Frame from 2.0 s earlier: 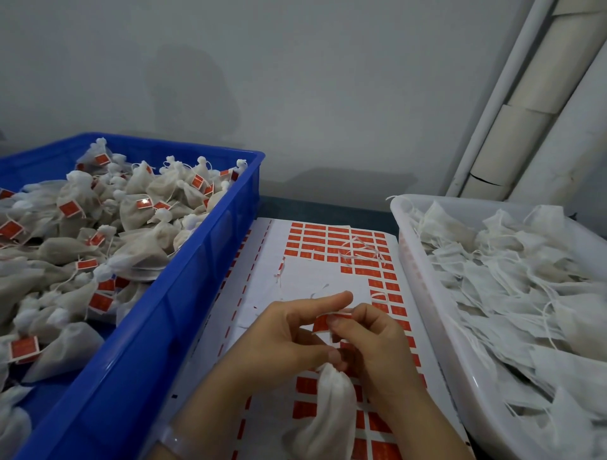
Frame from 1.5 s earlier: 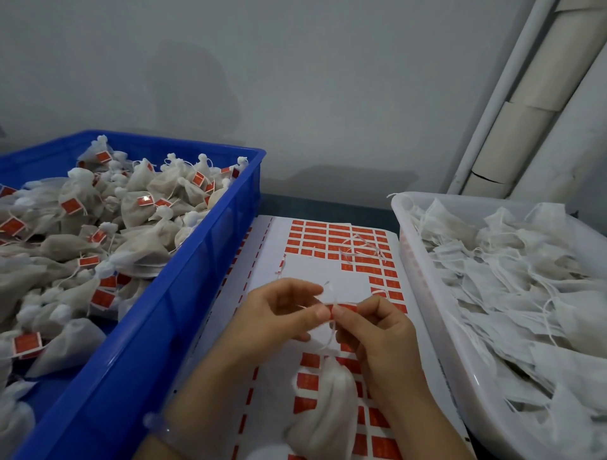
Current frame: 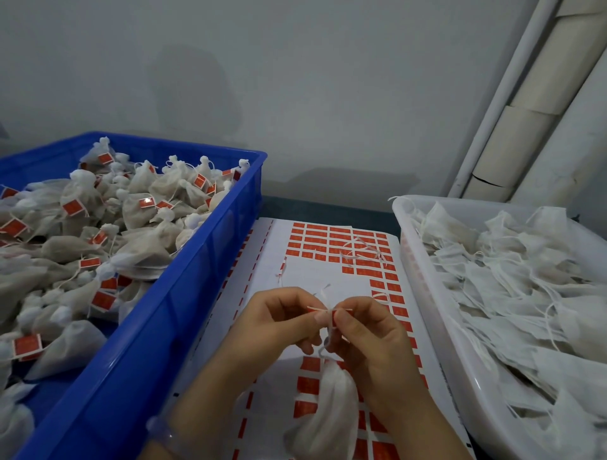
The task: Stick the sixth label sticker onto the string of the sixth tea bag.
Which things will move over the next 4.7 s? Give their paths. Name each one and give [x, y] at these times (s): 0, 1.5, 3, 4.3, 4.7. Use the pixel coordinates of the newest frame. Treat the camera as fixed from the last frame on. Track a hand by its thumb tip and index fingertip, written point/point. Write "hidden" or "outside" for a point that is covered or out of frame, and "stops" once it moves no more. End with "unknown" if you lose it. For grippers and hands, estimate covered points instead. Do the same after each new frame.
red label sticker: [329, 310] [332, 326] [328, 308] [328, 310] [316, 307]
left hand: [331, 317]/[337, 323] [344, 340]/[354, 314] [330, 310]/[329, 308] [331, 306]/[335, 309] [312, 293]/[319, 304]
right hand: [339, 320]/[322, 308] [327, 338]/[321, 310] [333, 311]/[336, 311] [326, 314]/[328, 315] [321, 314]/[321, 306]

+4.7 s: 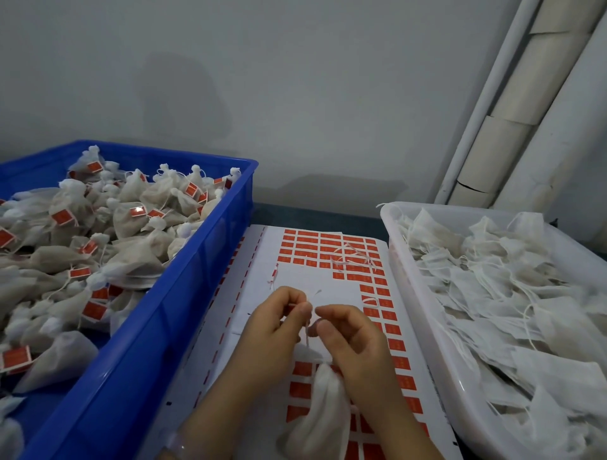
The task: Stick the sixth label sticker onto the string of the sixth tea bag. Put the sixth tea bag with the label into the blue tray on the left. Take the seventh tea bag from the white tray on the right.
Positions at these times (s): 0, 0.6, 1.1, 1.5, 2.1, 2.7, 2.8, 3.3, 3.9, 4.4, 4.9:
white drawstring tea bag: [321, 417] [324, 407] [316, 349] [173, 191] [183, 220] stops
red label sticker: [307, 313] [274, 299] [292, 290] hidden hidden hidden hidden hidden hidden hidden hidden
left hand: [304, 299]/[311, 310] [271, 280]/[275, 271] [253, 268]/[257, 262] [231, 272]/[234, 261] [266, 271]/[255, 258] [272, 276]/[265, 268] [273, 276]/[267, 269] [276, 278]/[268, 264] [278, 281]/[277, 273] [279, 283]/[278, 271] [290, 281]/[285, 271]
right hand: [312, 320]/[313, 312] [309, 338]/[309, 341] [309, 285]/[312, 290] [201, 185]/[199, 174] [414, 225]/[419, 219] [400, 280]/[400, 277] [407, 281]/[407, 275] [431, 242]/[430, 222] [429, 271]/[433, 260] [425, 232]/[454, 250] [465, 171]/[468, 195]

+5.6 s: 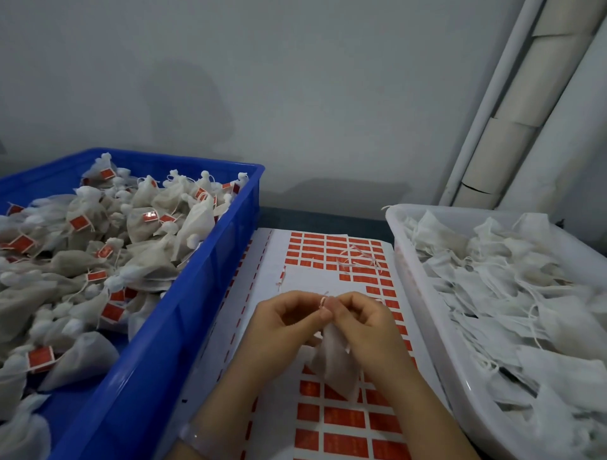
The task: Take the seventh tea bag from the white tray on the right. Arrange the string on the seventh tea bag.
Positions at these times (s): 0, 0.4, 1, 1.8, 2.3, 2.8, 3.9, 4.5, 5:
white drawstring tea bag: [336, 360] [337, 370] [334, 374] [327, 354] [330, 360] [332, 350] [319, 341] [304, 316] [313, 333]
left hand: [327, 308]/[332, 301] [314, 297]/[319, 300] [296, 285]/[301, 277] [283, 267]/[269, 240] [325, 322]/[330, 306] [315, 313]/[318, 315] [330, 314]/[329, 307] [313, 297]/[310, 283] [317, 309]/[327, 307]
right hand: [328, 296]/[320, 305] [313, 311]/[316, 305] [312, 313]/[317, 315] [323, 311]/[313, 318] [323, 316]/[310, 324] [316, 317]/[312, 319] [355, 302]/[341, 293] [310, 316]/[309, 324] [313, 315]/[309, 325]

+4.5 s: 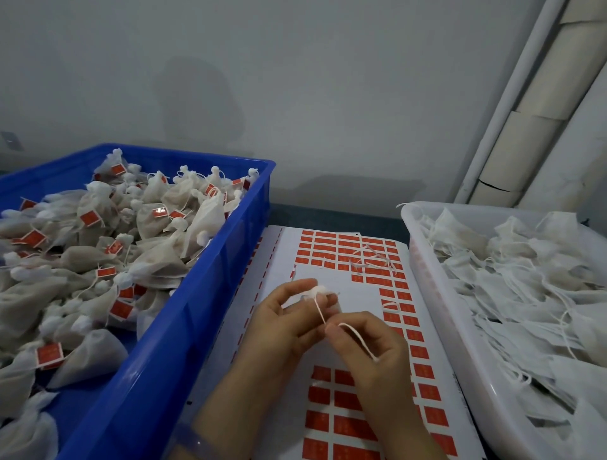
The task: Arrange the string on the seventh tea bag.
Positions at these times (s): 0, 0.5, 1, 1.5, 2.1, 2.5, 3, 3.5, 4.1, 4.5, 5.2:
white drawstring tea bag: [318, 318] [327, 336] [333, 350] [341, 346] [343, 349] [342, 355] [324, 337] [335, 336] [340, 368] stops
left hand: [327, 298]/[323, 283] [331, 311]/[341, 309] [337, 340]/[335, 314] [330, 327]/[334, 334] [343, 314]/[353, 304] [352, 328]/[354, 306] [329, 305]/[325, 285] [338, 305]/[343, 297] [354, 329]/[342, 316] [347, 319]/[342, 319] [350, 323]/[346, 318]
right hand: [325, 318]/[323, 326] [327, 317]/[323, 328] [325, 322]/[320, 332] [335, 314]/[335, 327] [349, 312]/[342, 315] [346, 318]/[337, 315] [326, 326]/[326, 319] [332, 322]/[328, 314] [346, 313]/[335, 308] [340, 315]/[330, 310] [349, 312]/[332, 320]

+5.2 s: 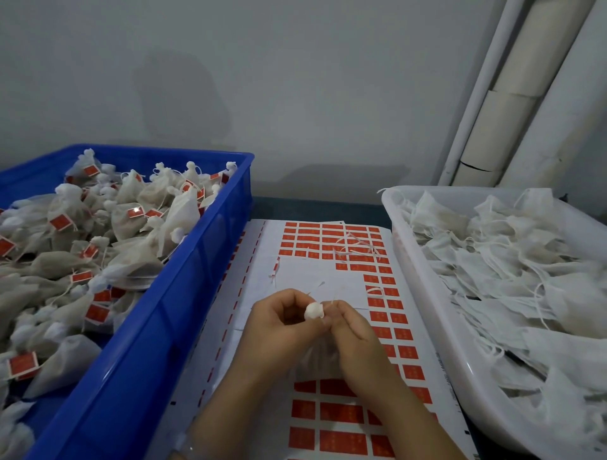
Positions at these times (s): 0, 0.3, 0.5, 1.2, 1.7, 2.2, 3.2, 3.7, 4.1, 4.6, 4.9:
white drawstring tea bag: [319, 356] [321, 352] [322, 355] [319, 339] [319, 337] [319, 338] [321, 345] [314, 342] stops
left hand: [331, 311]/[326, 306] [329, 307]/[327, 298] [325, 314]/[328, 311] [315, 294]/[325, 299] [324, 305]/[328, 300] [314, 299]/[320, 302] stops
right hand: [329, 299]/[313, 308] [328, 300]/[311, 310] [325, 303]/[306, 315] [319, 303]/[313, 307] [326, 309]/[318, 309] [312, 308]/[316, 309] [313, 311]/[311, 306] [312, 315]/[316, 306] [314, 310]/[319, 305] [311, 312]/[319, 315] [320, 319]/[325, 311]

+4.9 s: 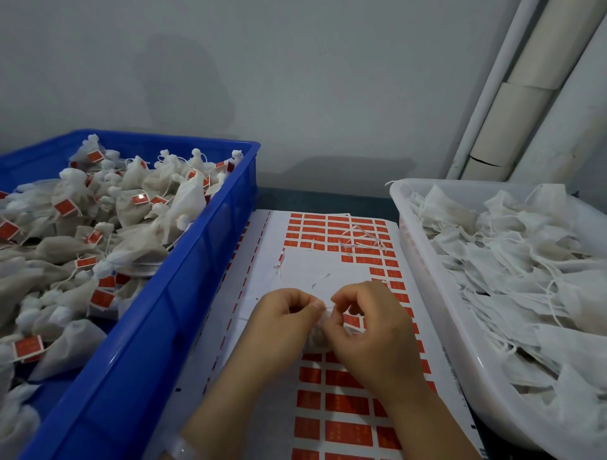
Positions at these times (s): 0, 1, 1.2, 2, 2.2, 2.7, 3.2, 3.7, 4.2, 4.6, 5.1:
white drawstring tea bag: [319, 338] [336, 347] [334, 347] [329, 367] [337, 368] [341, 367] [341, 352] [344, 351] [346, 353] [339, 357] [328, 367]
left hand: [319, 294]/[327, 306] [343, 313]/[342, 300] [346, 321]/[344, 305] [329, 353]/[333, 326] [325, 353]/[331, 308] [331, 338]/[328, 315] [327, 327]/[329, 320] [332, 329]/[339, 323] [338, 340]/[345, 336] [340, 334]/[345, 328] [345, 341]/[342, 339]
right hand: [326, 310]/[332, 302] [341, 293]/[332, 293] [342, 295]/[327, 298] [315, 309]/[304, 316] [317, 305]/[312, 316] [327, 297]/[317, 305] [341, 285]/[329, 295] [348, 285]/[342, 300] [352, 286]/[346, 298] [354, 286]/[343, 299] [352, 284]/[340, 303]

